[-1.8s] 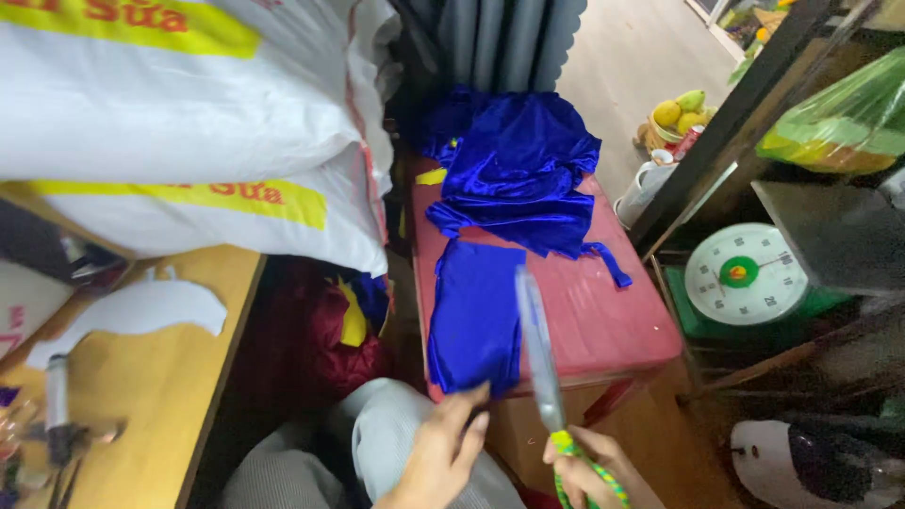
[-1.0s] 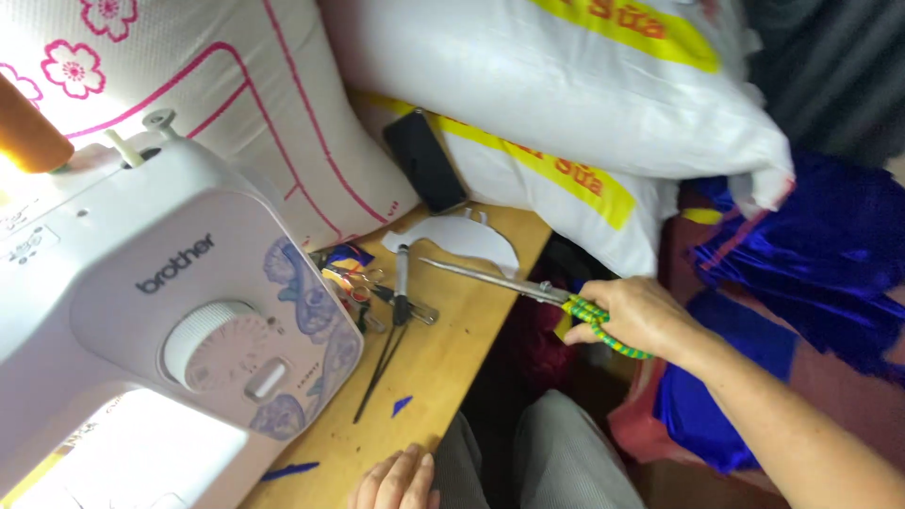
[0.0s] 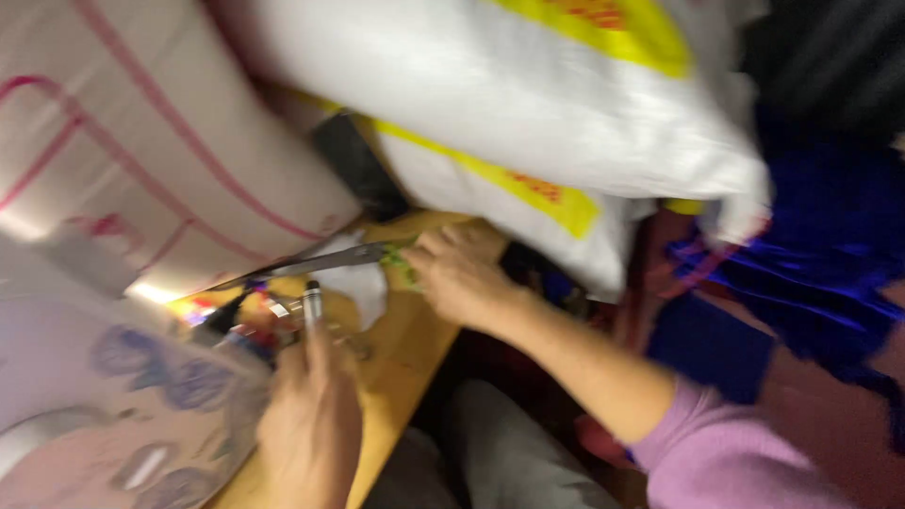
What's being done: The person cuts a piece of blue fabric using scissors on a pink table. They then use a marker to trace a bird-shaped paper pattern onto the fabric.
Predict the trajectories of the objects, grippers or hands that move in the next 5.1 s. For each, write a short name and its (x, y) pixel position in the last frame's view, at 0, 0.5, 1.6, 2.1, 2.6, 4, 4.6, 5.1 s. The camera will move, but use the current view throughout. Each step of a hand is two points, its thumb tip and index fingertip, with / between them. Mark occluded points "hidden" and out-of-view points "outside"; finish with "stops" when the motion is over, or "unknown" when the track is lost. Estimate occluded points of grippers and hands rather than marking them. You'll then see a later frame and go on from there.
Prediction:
silver and black marker: (312, 311) (635, 478) outside (903, 428) outside (780, 334) (845, 453) (886, 472)
black marker cap: (499, 443) (590, 500) (882, 458) (845, 451) (800, 389) (823, 320) stops
small folded blue fabric piece: (707, 351) (707, 351) (707, 351) (707, 351) (707, 351) (687, 392) (709, 418) (725, 425)
left hand: (336, 374)/(330, 333) outside (894, 469)/(853, 480) (867, 464)/(822, 446) (815, 394)/(792, 389) (619, 430)/(609, 428) (630, 389)/(632, 377) (770, 386)/(778, 380)
right hand: (419, 293)/(402, 263) (655, 468)/(638, 488) outside outside outside (762, 350)/(765, 331) (820, 467)/(827, 434) (824, 464)/(866, 451)

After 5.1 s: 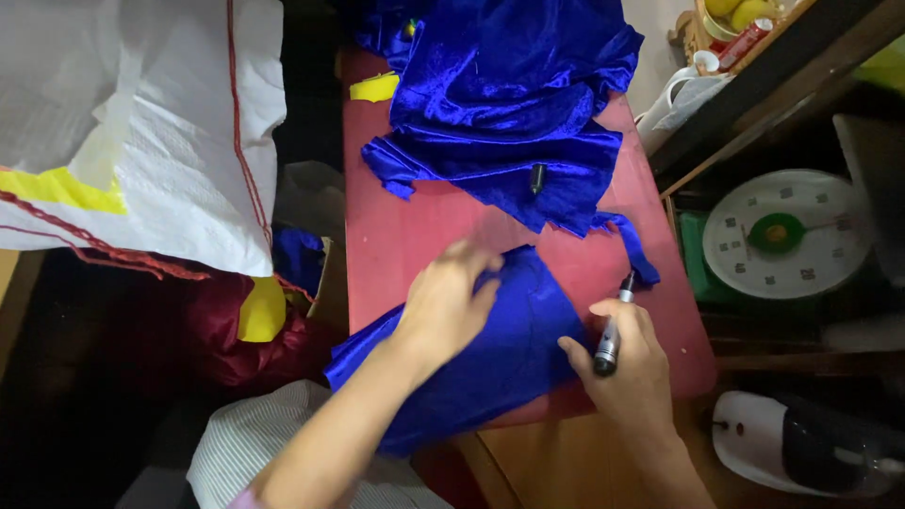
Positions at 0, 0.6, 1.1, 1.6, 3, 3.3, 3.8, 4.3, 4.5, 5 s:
silver and black marker: (614, 328) (620, 277) (609, 289) (604, 289) (612, 283) (626, 254) (599, 246) (585, 254) stops
left hand: (490, 288)/(497, 276) (535, 264)/(533, 243) (521, 263)/(517, 247) (525, 271)/(515, 249) (515, 263)/(512, 246) (500, 253)/(507, 243) (504, 300)/(514, 280) (539, 325)/(522, 272) stops
right hand: (565, 346)/(595, 313) (580, 277)/(597, 272) (567, 287)/(590, 281) (564, 289)/(586, 282) (576, 277)/(599, 274) (594, 252)/(613, 243) (573, 249)/(593, 240) (555, 258)/(574, 249) (551, 257)/(567, 251) (558, 252)/(577, 248)

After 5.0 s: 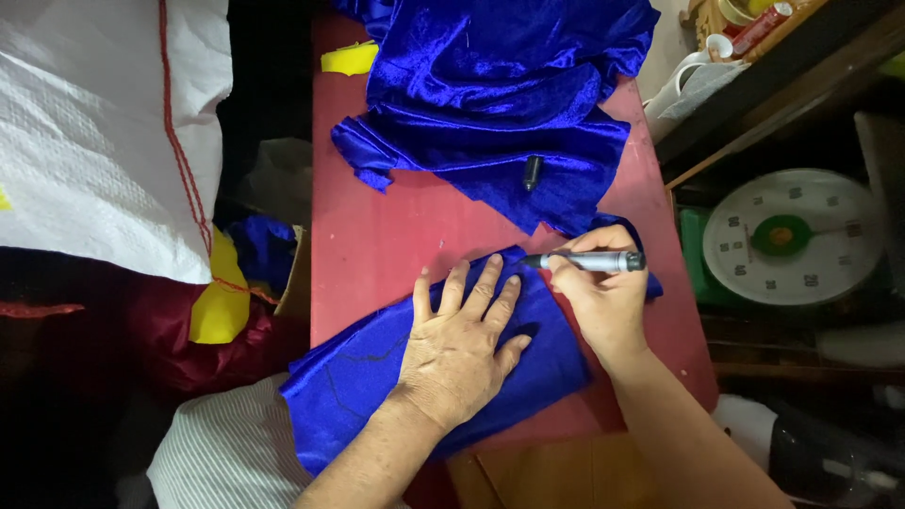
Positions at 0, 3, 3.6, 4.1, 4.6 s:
silver and black marker: (587, 262) (621, 295) (628, 299) (627, 306) (532, 350)
left hand: (527, 341)/(517, 278) outside unknown
right hand: (553, 259)/(575, 256) (599, 297)/(607, 280) (606, 298)/(614, 281) (604, 303)/(609, 287) (491, 354)/(487, 337)

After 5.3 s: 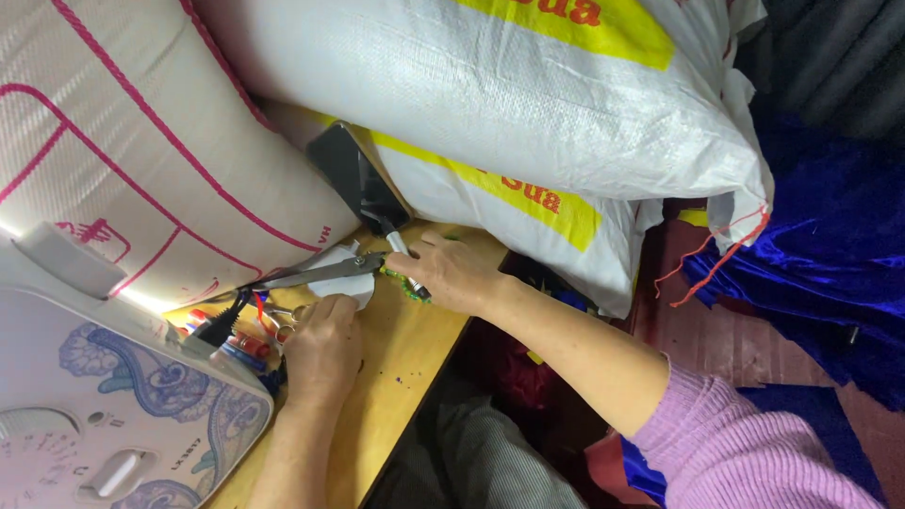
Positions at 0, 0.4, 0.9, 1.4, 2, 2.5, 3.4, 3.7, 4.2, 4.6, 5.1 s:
silver and black marker: (403, 257) (415, 252) (525, 296) (873, 443) outside outside (883, 465) (853, 469) (848, 467) outside outside
white bird-shaped paper pattern: (339, 280) (350, 302) (477, 340) (731, 458) (768, 466) (762, 468) (758, 479) (756, 479) (747, 469) stops
left hand: (346, 316)/(351, 315) (348, 353)/(350, 360) (386, 475)/(380, 452) (676, 446)/(698, 449) (756, 470)/(761, 423) (794, 432)/(804, 420) (800, 436)/(811, 426) (799, 435)/(810, 427) (792, 436)/(809, 428) (781, 441)/(812, 425) (781, 437)/(815, 426)
right hand: (430, 277)/(397, 266) (420, 274)/(404, 263) (503, 307)/(489, 286) (873, 457)/(847, 427) (829, 481)/(893, 472) (882, 483)/outside (871, 482)/(869, 455) (831, 489)/(834, 453) (833, 490)/(835, 452) (888, 484)/outside outside

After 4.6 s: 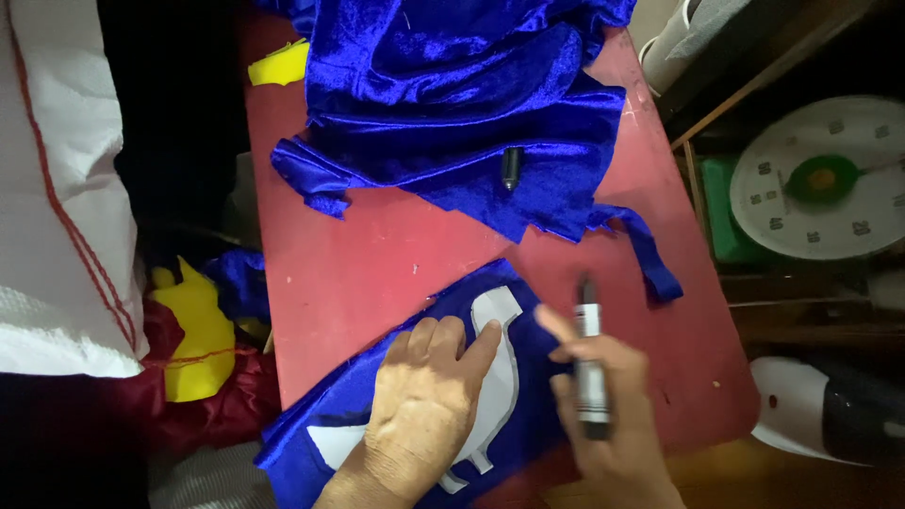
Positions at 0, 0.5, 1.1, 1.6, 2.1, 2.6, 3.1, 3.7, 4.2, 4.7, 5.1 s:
silver and black marker: (590, 361) (649, 360) (638, 363) (633, 362) (629, 360) (623, 360) (621, 360) (565, 375) (563, 359) (633, 343) (596, 313)
left hand: (471, 366)/(494, 327) (468, 364)/(496, 328) (472, 367)/(506, 326) (477, 366)/(502, 337) (493, 370)/(514, 332) (497, 382)/(508, 331) (499, 378)/(503, 336) (474, 384)/(503, 347) (484, 372)/(493, 357) (490, 367)/(513, 313) (491, 356)/(509, 322)
right hand: (564, 385)/(573, 358) (607, 376)/(642, 360) (593, 379)/(627, 360) (590, 380)/(622, 360) (587, 380)/(617, 360) (579, 377)/(610, 358) (574, 379)/(603, 358) (535, 401)/(541, 379) (533, 390)/(539, 358) (578, 366)/(611, 327) (535, 346)/(574, 298)

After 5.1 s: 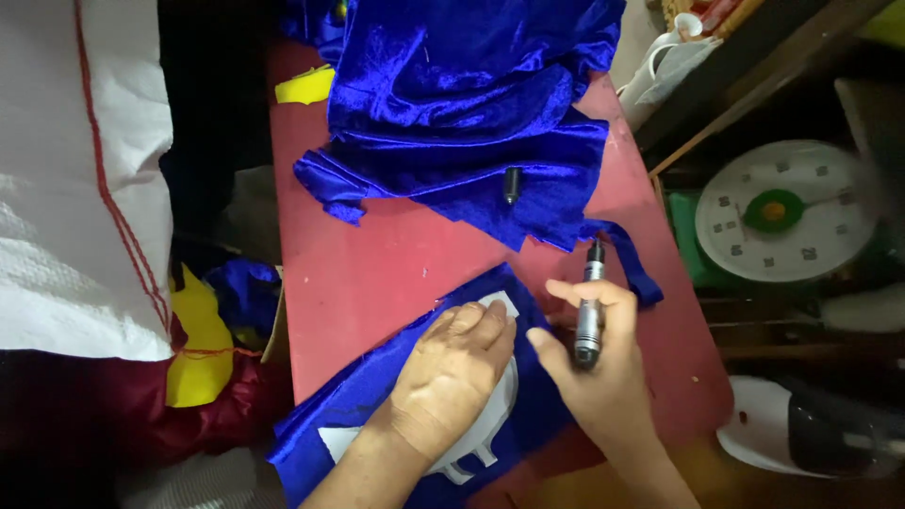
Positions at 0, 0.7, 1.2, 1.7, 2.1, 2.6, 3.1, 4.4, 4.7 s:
silver and black marker: (591, 307) (564, 331) (585, 326) (591, 293) (583, 294) (569, 256) (574, 262) (573, 264) (568, 257)
left hand: (494, 353)/(511, 321) (497, 344)/(518, 304) (491, 351)/(517, 305) (496, 349)/(511, 312) (494, 350)/(510, 315) (490, 358)/(511, 319) stops
right hand: (537, 338)/(572, 294) (537, 353)/(543, 321) (555, 336)/(566, 314) (555, 296)/(567, 282) (546, 297)/(562, 283) (550, 275)/(569, 249) (556, 280)/(568, 252) (550, 283)/(568, 257) (552, 276)/(568, 249)

